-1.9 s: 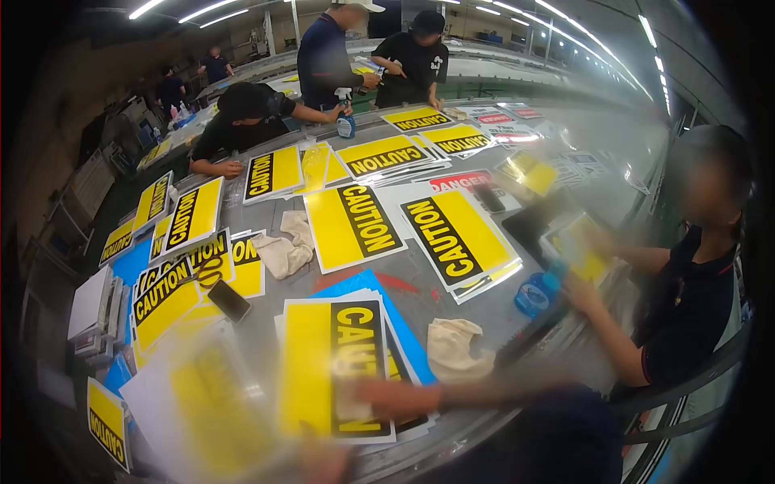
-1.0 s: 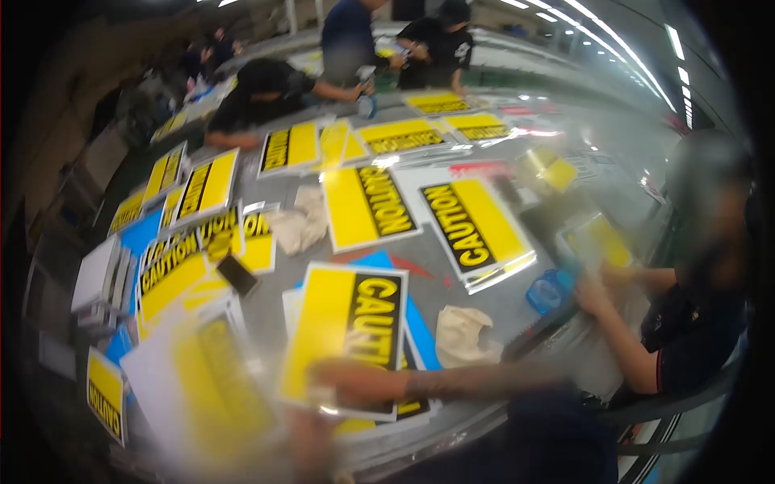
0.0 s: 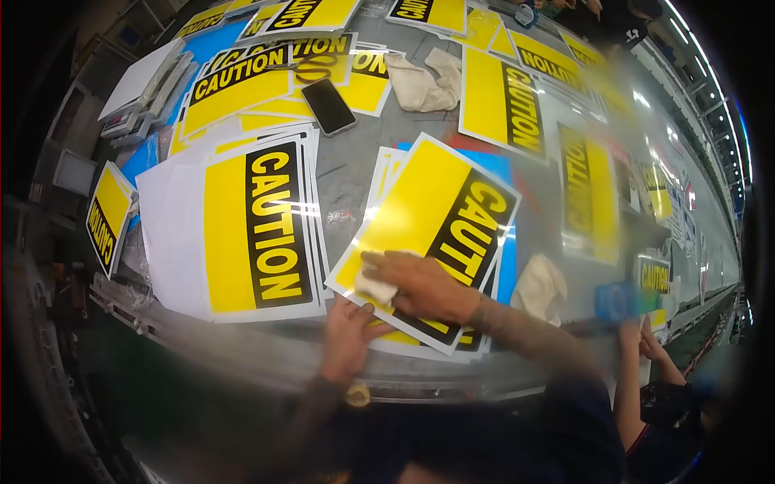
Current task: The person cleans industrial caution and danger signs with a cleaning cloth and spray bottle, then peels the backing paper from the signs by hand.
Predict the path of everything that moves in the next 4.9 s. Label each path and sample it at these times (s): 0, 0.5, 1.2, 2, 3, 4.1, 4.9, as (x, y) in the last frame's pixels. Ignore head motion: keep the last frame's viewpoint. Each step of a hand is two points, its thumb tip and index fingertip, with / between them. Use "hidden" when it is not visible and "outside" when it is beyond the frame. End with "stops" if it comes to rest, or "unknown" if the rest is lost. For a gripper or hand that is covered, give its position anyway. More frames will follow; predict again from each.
yellow caution sign: (424, 240) (422, 244) (406, 243) (397, 241) (398, 240) (263, 231) (263, 231)
yellow caution sign: (466, 339) (466, 339) (466, 339) (466, 339) (466, 339) (466, 339) (462, 259)
white cleaning cloth: (377, 284) (393, 265) (445, 222) (439, 223) (412, 241) (561, 299) (558, 302)
left hand: (374, 304)/(371, 280) (371, 305)/(368, 282) (370, 303)/(365, 283) (370, 304)/(366, 285) (370, 305)/(366, 285) (431, 217)/(399, 181) (403, 359)/(412, 309)
right hand: (390, 290)/(369, 269) (401, 272)/(383, 254) (394, 266)/(384, 245) (393, 265)/(385, 248) (403, 264)/(390, 231) (572, 305)/(570, 284) (571, 300)/(559, 281)

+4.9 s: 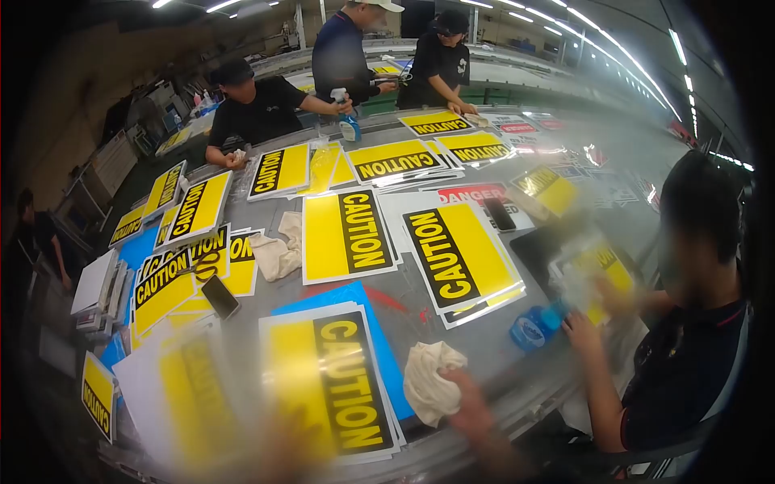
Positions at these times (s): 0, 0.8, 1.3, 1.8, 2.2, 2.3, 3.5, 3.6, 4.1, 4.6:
yellow caution sign: (329, 381) (318, 390) (316, 390) (257, 370) (299, 349) (302, 352) (297, 348) (295, 358) (304, 377) (307, 375)
white cleaning cloth: (434, 378) (429, 375) (424, 378) (423, 374) (408, 346) (362, 344) (350, 363) (347, 370) (334, 313) (306, 385)
left hand: (328, 467)/(318, 429) (315, 468)/(316, 435) (318, 462)/(317, 446) (217, 402)/(181, 376) (259, 379)/(236, 361) (280, 387)/(252, 360) (295, 391)/(299, 380) (290, 404)/(290, 392) (300, 431)/(302, 423) (298, 436)/(299, 428)
right hand: (442, 370)/(429, 359) (444, 364)/(430, 355) (435, 368)/(432, 357) (438, 365)/(432, 351) (405, 345)/(406, 329) (363, 356)/(363, 339) (351, 368)/(353, 353) (348, 374)/(344, 355) (336, 325)/(324, 311) (314, 397)/(299, 388)

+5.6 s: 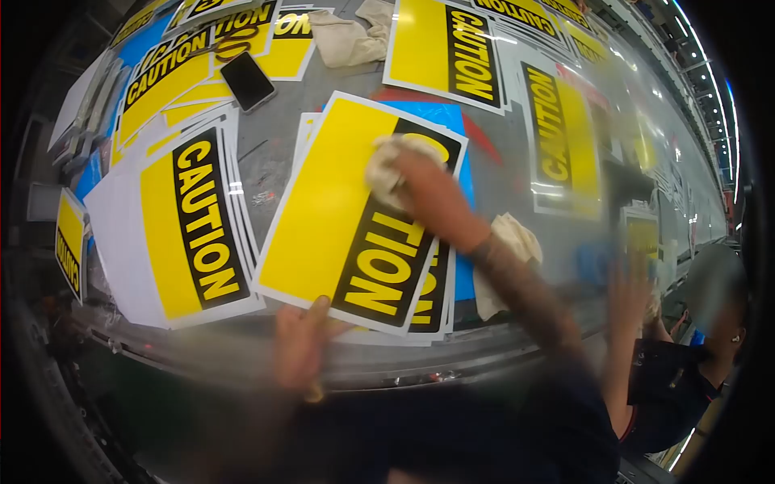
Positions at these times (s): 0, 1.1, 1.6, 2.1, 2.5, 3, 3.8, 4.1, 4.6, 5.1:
yellow caution sign: (361, 209) (362, 210) (347, 219) (347, 224) (348, 240) (352, 248) (347, 252) (344, 250) (338, 247) (343, 243)
white cleaning cloth: (397, 167) (354, 250) (333, 172) (345, 140) (351, 159) (353, 149) (287, 307) (289, 252) (393, 194) (415, 182)
left hand: (327, 298)/(328, 283) (323, 305)/(321, 284) (323, 304)/(318, 280) (321, 309)/(317, 287) (322, 324)/(322, 305) (324, 325)/(323, 303) (319, 336)/(313, 298) (322, 329)/(321, 297) (324, 314)/(325, 288) (307, 295)/(323, 278)
right hand: (391, 186)/(382, 163) (348, 278)/(336, 263) (333, 194)/(324, 172) (342, 160)/(335, 142) (351, 181)/(340, 157) (354, 166)/(346, 147) (306, 331)/(278, 316) (297, 271)/(271, 256) (377, 241)/(367, 200) (417, 208)/(403, 178)

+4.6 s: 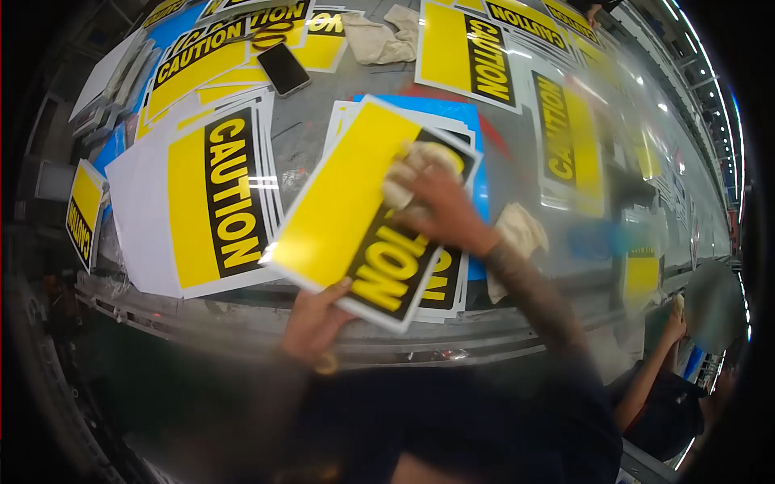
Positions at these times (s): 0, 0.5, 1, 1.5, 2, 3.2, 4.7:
yellow caution sign: (369, 212) (370, 211) (374, 208) (211, 186) (223, 203) stops
yellow caution sign: (442, 281) (442, 281) (442, 281) (442, 281) (442, 281) (402, 213) (373, 206)
white cleaning cloth: (418, 173) (435, 166) (386, 259) (473, 147) (491, 149) (437, 161) (338, 174)
left hand: (347, 281)/(348, 259) (332, 262)/(346, 251) (338, 269)/(357, 257) (189, 267)/(199, 248) (196, 289)/(216, 328) (330, 295)/(263, 218) (338, 277)/(327, 252)
right hand: (400, 216)/(394, 177) (437, 190)/(426, 162) (398, 288)/(369, 270) (481, 157)/(470, 135) (499, 163)/(492, 137) (437, 190)/(430, 156) (342, 185)/(322, 166)

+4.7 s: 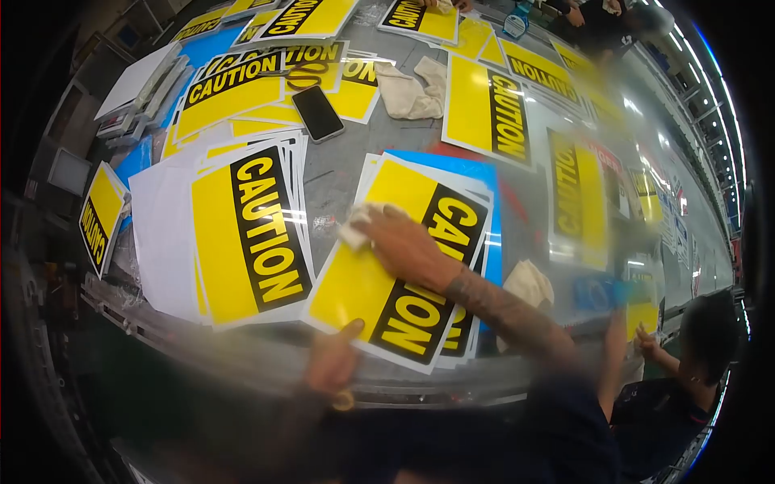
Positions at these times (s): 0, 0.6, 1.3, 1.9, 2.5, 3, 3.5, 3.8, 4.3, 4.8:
white cleaning cloth: (366, 225) (396, 293) stops
left hand: (360, 323)/(351, 298) (357, 328)/(350, 308) (353, 323)/(361, 322) stops
right hand: (372, 238)/(355, 218) (404, 311)/(395, 292) (386, 223)/(382, 204) (386, 223)/(383, 204) (388, 203)/(394, 199) stops

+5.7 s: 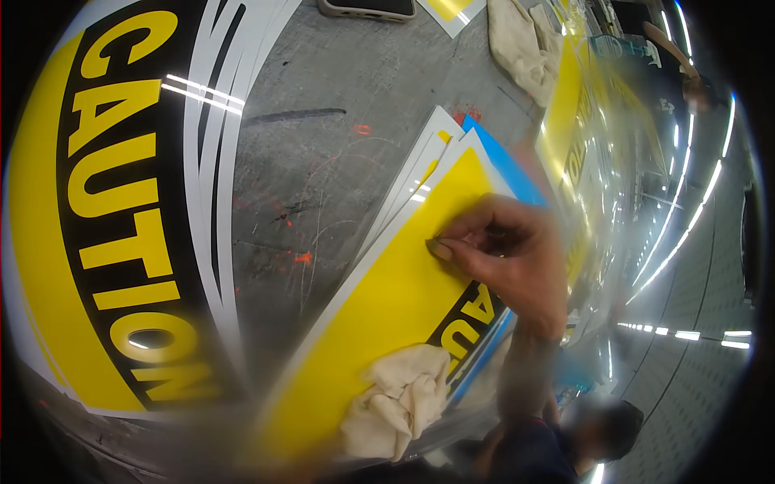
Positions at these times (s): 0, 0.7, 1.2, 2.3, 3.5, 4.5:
yellow caution sign: (386, 307) (387, 311) (384, 307) (399, 346) (415, 367) (70, 324)
white cleaning cloth: (395, 401) (461, 263) (435, 279) (450, 257) (517, 308) (483, 405)
left hand: (325, 440)/(328, 420) (322, 440)/(310, 405) (319, 430)/(309, 407) (331, 436)/(306, 389) (332, 442)/(311, 399) (106, 443)/(83, 394)
right hand: (439, 245)/(445, 238) (448, 293)/(455, 248) (428, 304)/(437, 259) (423, 283)/(456, 206) (493, 319)/(522, 289) (509, 404)/(503, 380)

